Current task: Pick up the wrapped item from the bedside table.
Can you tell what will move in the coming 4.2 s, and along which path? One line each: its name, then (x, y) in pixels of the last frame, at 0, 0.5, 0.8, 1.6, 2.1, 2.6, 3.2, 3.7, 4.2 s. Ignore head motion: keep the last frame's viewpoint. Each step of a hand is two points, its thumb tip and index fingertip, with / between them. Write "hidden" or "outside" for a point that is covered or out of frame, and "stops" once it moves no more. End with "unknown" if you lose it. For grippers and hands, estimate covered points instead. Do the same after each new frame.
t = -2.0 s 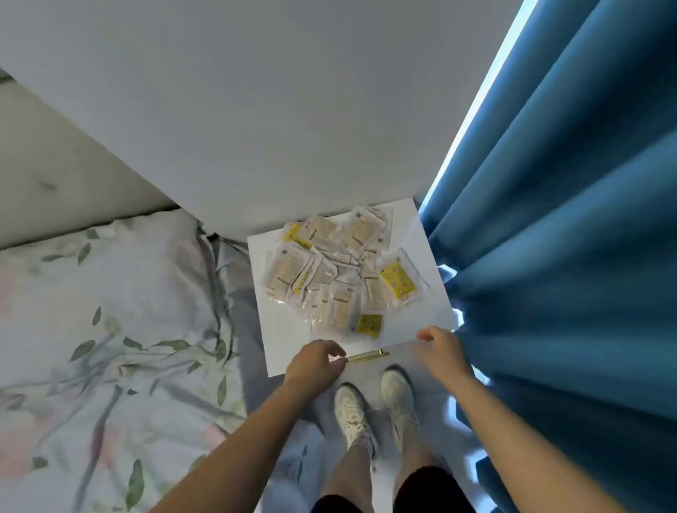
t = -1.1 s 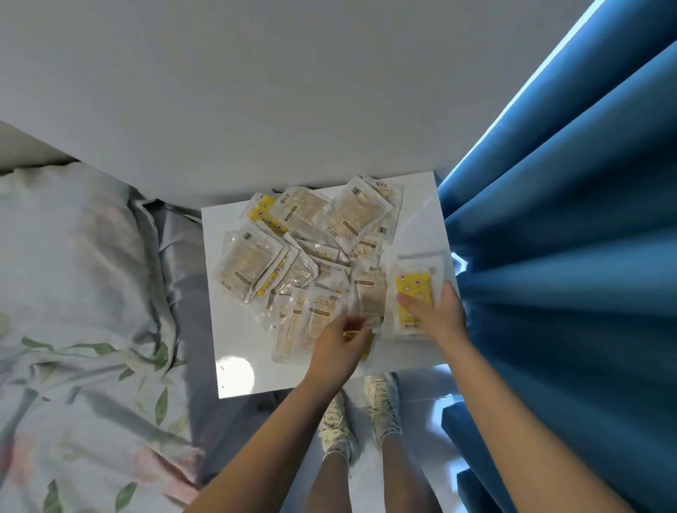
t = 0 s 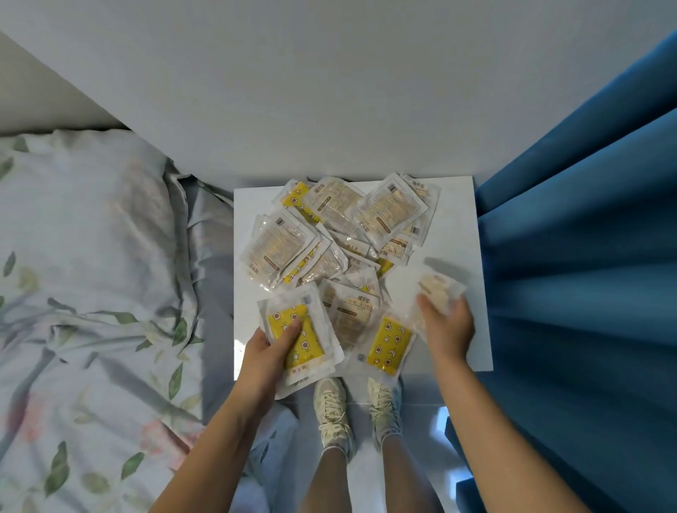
bunch of beige snack packets: (437, 296) (384, 350) (390, 341) (414, 387) hidden hidden hidden hidden hidden
left hand: (300, 319)/(304, 320) (316, 327)/(312, 325) (314, 333)/(308, 328) outside unknown
right hand: (420, 295)/(437, 293) (369, 346)/(386, 351) (369, 343)/(394, 332) unknown

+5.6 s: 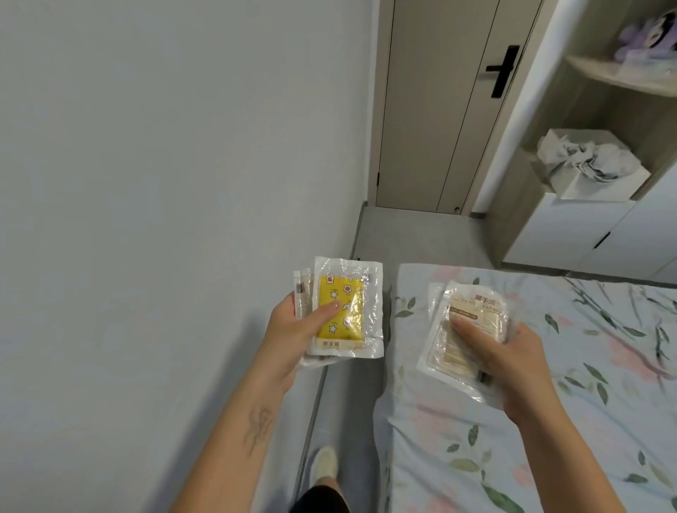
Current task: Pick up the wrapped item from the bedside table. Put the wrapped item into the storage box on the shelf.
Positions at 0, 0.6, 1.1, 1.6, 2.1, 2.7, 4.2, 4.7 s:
bunch of snack packets with yellow front: (343, 308) (365, 154) (378, 116) (417, 80) (472, 66) (569, 57) hidden hidden
bunch of beige snack packets: (469, 338) (434, 174) (435, 131) (456, 95) (507, 88) (584, 73) (656, 29) (642, 77)
left hand: (341, 299)/(336, 290) (363, 151)/(362, 147) (377, 113)/(377, 110) (415, 78)/(417, 76) (472, 65)/(474, 64) (571, 54)/(574, 55) (630, 16)/(638, 22) (637, 48)/(635, 52)
right hand: (451, 319)/(458, 311) (422, 158)/(426, 156) (426, 116)/(430, 114) (451, 81)/(454, 80) (502, 70)/(506, 70) (583, 49)/(586, 53) (655, 9)/(655, 13) (637, 62)/(641, 65)

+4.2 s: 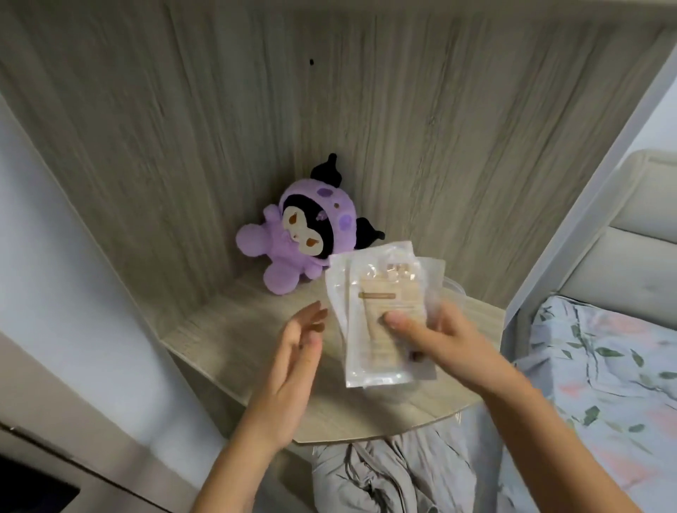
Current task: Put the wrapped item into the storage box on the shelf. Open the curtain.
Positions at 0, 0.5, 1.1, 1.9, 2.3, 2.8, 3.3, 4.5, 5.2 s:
bunch of beige snack packets: (386, 315) (386, 345) (384, 354) (395, 341) (395, 341) hidden hidden hidden hidden
left hand: (316, 339)/(320, 303) (373, 357)/(366, 354) (368, 356)/(361, 350) (360, 366)/(361, 353) outside unknown
right hand: (381, 314)/(373, 304) (376, 353)/(387, 354) (365, 339)/(376, 339) (456, 333)/(462, 314) unknown

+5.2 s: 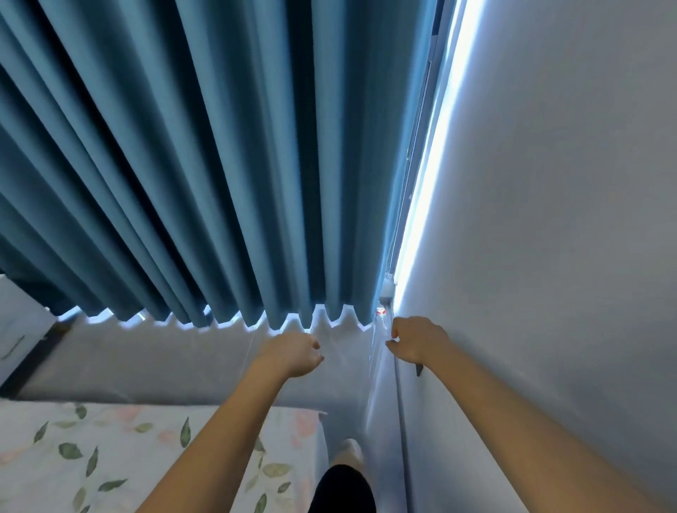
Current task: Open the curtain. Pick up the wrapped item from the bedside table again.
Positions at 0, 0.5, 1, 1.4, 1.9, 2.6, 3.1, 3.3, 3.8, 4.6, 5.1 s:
left hand: (321, 352)/(317, 348) (255, 221)/(255, 225) (162, 226)/(156, 229) (85, 232)/(81, 240) outside outside outside outside outside outside outside
right hand: (388, 339)/(394, 332) (300, 217)/(304, 216) (202, 198)/(201, 199) (121, 193)/(120, 197) outside outside outside outside outside outside outside

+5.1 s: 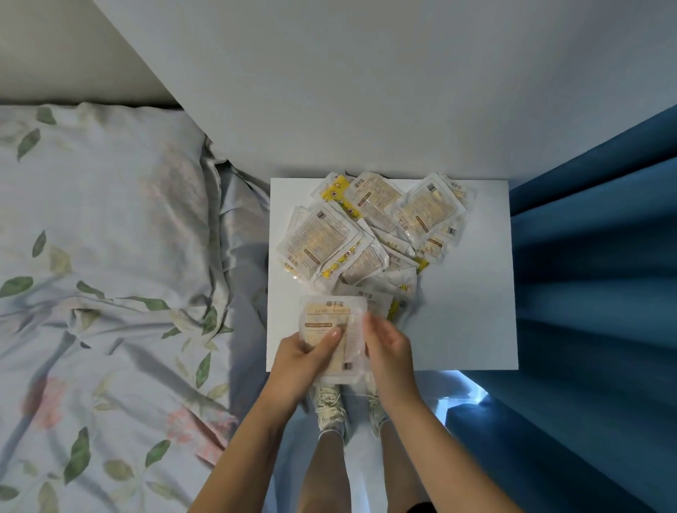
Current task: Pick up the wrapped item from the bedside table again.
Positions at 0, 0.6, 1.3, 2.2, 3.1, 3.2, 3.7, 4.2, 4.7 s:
stack of beige snack packets: (333, 337) (284, 341) (293, 337) (315, 356) hidden hidden hidden hidden hidden
bunch of beige and yellow snack packets: (377, 303) (373, 316) (406, 332) (462, 336) hidden hidden hidden hidden hidden
left hand: (338, 330)/(341, 332) (293, 336)/(299, 327) (300, 332)/(308, 324) (324, 350)/(332, 340) unknown
right hand: (356, 316)/(355, 312) (369, 318)/(382, 314) (415, 326)/(427, 320) (468, 325)/(461, 312) unknown

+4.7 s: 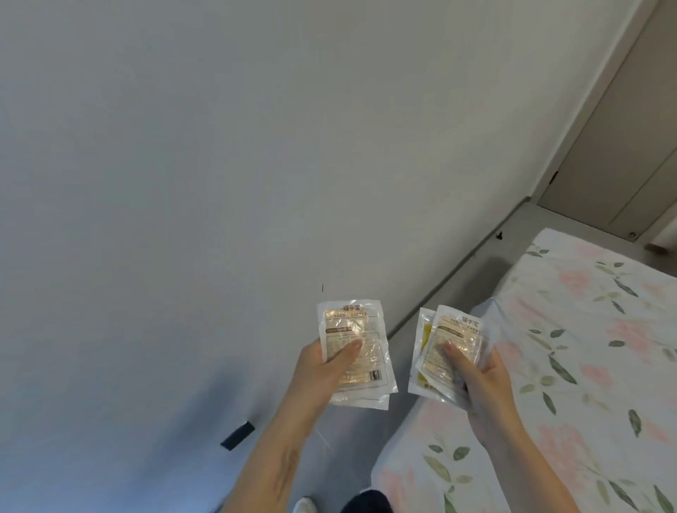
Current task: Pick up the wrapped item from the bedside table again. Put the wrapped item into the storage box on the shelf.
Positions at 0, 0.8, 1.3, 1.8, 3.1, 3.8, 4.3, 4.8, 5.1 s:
stack of beige snack packets: (355, 351) (436, 202) (509, 148) (540, 112) (676, 72) outside outside outside outside
bunch of beige and yellow snack packets: (450, 354) (492, 225) (563, 160) (576, 118) outside outside outside outside outside
left hand: (359, 340)/(363, 335) (442, 194)/(444, 194) (515, 142)/(515, 144) (543, 108)/(544, 109) outside outside outside outside outside
right hand: (444, 345)/(448, 333) (492, 216)/(501, 210) (561, 153)/(569, 152) (573, 112)/(578, 112) outside outside outside outside outside

